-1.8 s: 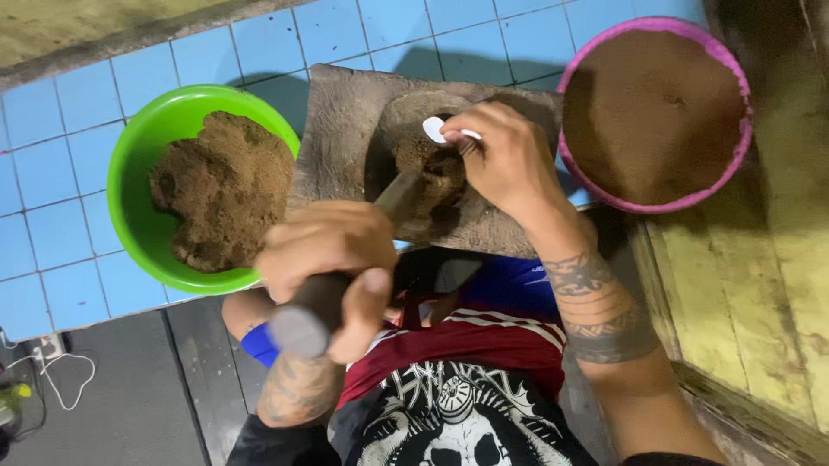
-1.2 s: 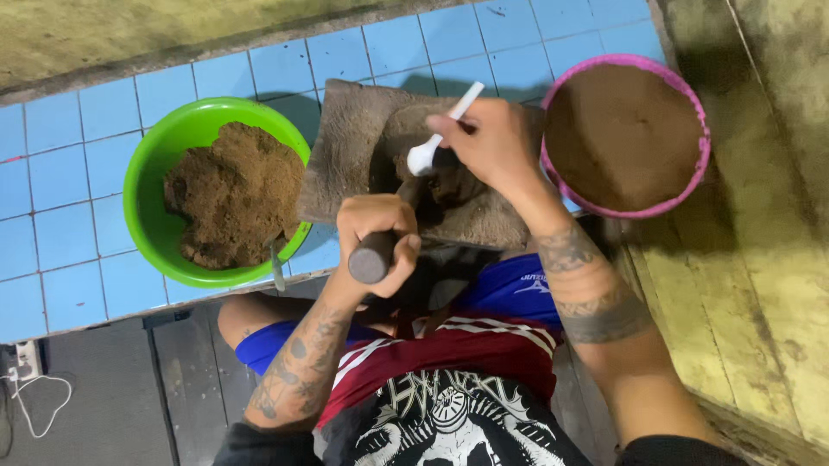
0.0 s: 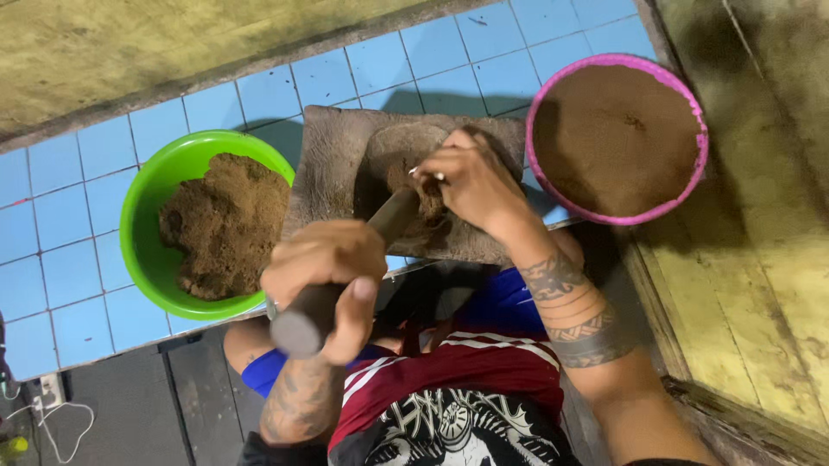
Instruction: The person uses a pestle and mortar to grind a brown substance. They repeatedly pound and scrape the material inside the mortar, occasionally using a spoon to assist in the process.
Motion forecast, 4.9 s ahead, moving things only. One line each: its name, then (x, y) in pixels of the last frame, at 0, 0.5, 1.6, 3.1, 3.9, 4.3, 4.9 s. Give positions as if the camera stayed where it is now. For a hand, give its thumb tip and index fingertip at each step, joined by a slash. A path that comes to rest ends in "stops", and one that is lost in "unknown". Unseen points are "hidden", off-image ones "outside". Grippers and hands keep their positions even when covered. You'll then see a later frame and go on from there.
dark wooden pestle: (355, 259) (343, 243) (358, 260) (332, 254) (366, 242) (341, 248) (336, 258)
white plastic spoon: (426, 175) (424, 169) (429, 179) (427, 170) (426, 165) (423, 166) (378, 163)
left hand: (381, 269)/(372, 294) (374, 239)/(358, 274) (385, 245)/(387, 270) (342, 246)/(349, 276) (386, 250)/(377, 275) (352, 237)/(351, 263) (351, 246)/(353, 272)
right hand: (430, 174)/(422, 181) (446, 185)/(423, 181) (425, 172)/(428, 178) (431, 167)/(427, 175) (421, 166)/(420, 166) (410, 164)/(412, 167) (368, 166)/(383, 165)

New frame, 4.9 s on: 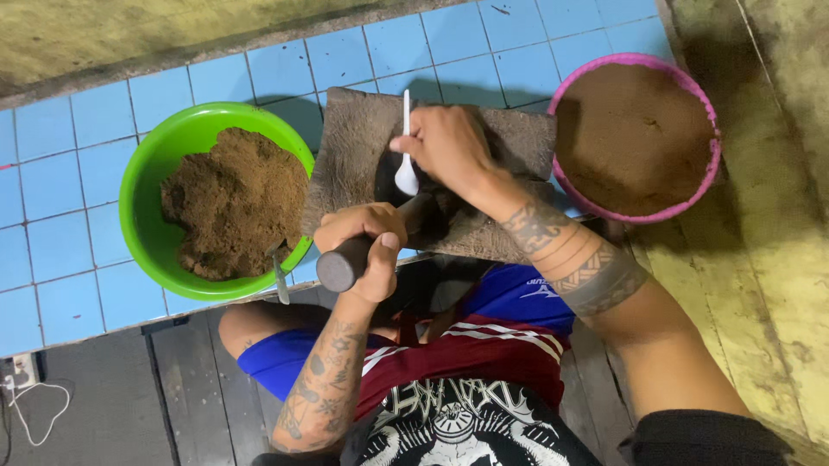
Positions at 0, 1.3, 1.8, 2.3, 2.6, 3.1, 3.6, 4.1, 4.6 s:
dark wooden pestle: (378, 238) (384, 235) (400, 278) (429, 215) (402, 240) (410, 197) (408, 203) (403, 229) (426, 217)
white plastic spoon: (407, 145) (472, 145) (465, 154) (462, 143) (453, 149) (461, 146) (461, 142) (459, 153) (450, 155)
left hand: (397, 226)/(393, 254) (394, 223)/(384, 246) (441, 285)/(428, 313) (456, 202)/(443, 227) (425, 240)/(407, 267) (434, 187)/(419, 204) (441, 210)/(425, 232) (445, 226)/(417, 255) (455, 211)/(441, 228)
right hand: (397, 148)/(411, 148) (466, 138)/(472, 143) (459, 148)/(461, 154) (462, 144)/(458, 147) (465, 155)/(454, 163) (463, 146)/(455, 145) (468, 140)/(456, 142) (470, 147)/(460, 147) (462, 156)/(443, 159)

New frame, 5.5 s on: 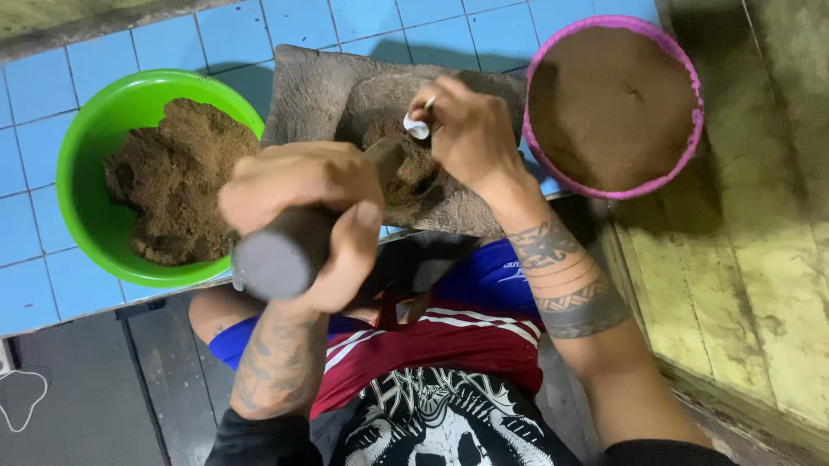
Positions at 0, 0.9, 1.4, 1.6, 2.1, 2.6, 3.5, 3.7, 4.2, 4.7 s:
dark wooden pestle: (333, 205) (388, 158) (330, 170) (366, 164) (351, 174) (296, 204) (356, 130) (316, 108) (351, 172) (348, 161)
white plastic spoon: (421, 119) (438, 88) (426, 112) (441, 90) (421, 115) (417, 116) (466, 106) (399, 167) (414, 112) (408, 112)
left hand: (377, 190)/(357, 220) (420, 150)/(398, 170) (359, 151)/(353, 179) (394, 148)/(382, 173) (362, 156)/(369, 170) (317, 181)/(315, 211) (376, 96)/(347, 91) (324, 55)/(301, 59) (377, 152)/(374, 175) (377, 149)/(351, 185)
right hand: (425, 106)/(421, 118) (428, 83)/(435, 92) (415, 103)/(416, 106) (438, 85)/(439, 91) (429, 110)/(417, 111) (408, 114)/(411, 118) (454, 93)/(458, 112) (408, 158)/(413, 169) (429, 115)/(409, 104) (432, 125)/(395, 117)

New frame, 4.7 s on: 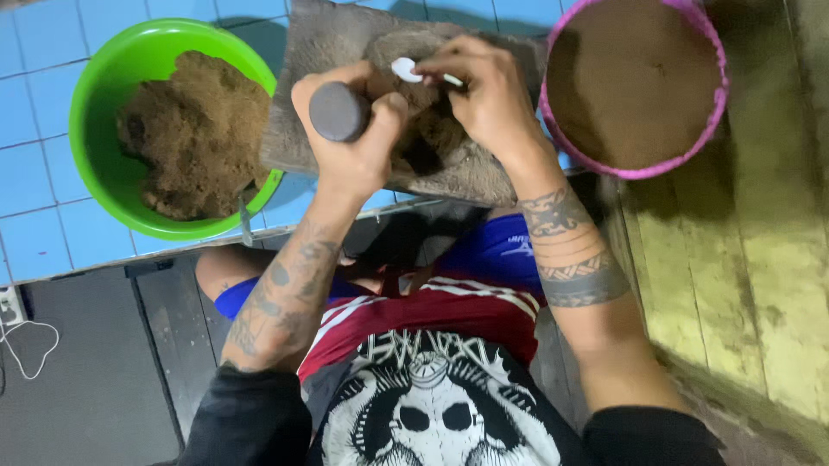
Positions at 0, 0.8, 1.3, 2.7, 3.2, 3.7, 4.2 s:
dark wooden pestle: (365, 114) (359, 146) (387, 174) (350, 187) (325, 180) (364, 173) (324, 216)
white plastic spoon: (425, 74) (430, 93) (427, 62) (453, 77) (446, 70) (440, 67) (422, 107)
left hand: (394, 103)/(366, 139) (391, 114)/(390, 141) (428, 189)/(408, 205) (334, 242)/(344, 250) (336, 178)/(326, 220) (392, 171)/(382, 205) (365, 227)/(355, 267)
right hand: (448, 89)/(411, 78) (453, 84)/(426, 89) (435, 62)/(424, 58) (457, 59)/(455, 71) (452, 62)/(445, 66) (444, 74)/(428, 79) (429, 99)/(417, 109)

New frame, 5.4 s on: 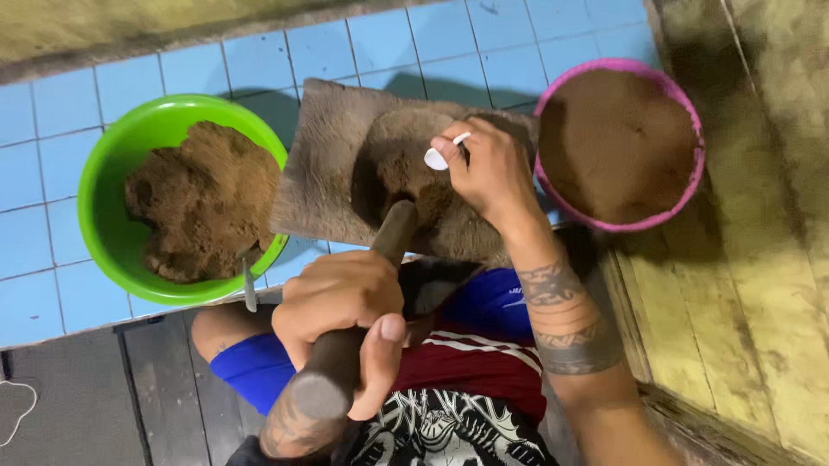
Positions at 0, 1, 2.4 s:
dark wooden pestle: (363, 293) (368, 238) (376, 259)
white plastic spoon: (447, 150) (448, 153) (430, 160)
left hand: (403, 301)/(391, 349) (388, 230)/(379, 265) (400, 256)/(392, 294)
right hand: (435, 143)/(446, 147) (437, 141)/(447, 144) (427, 163)/(423, 163)

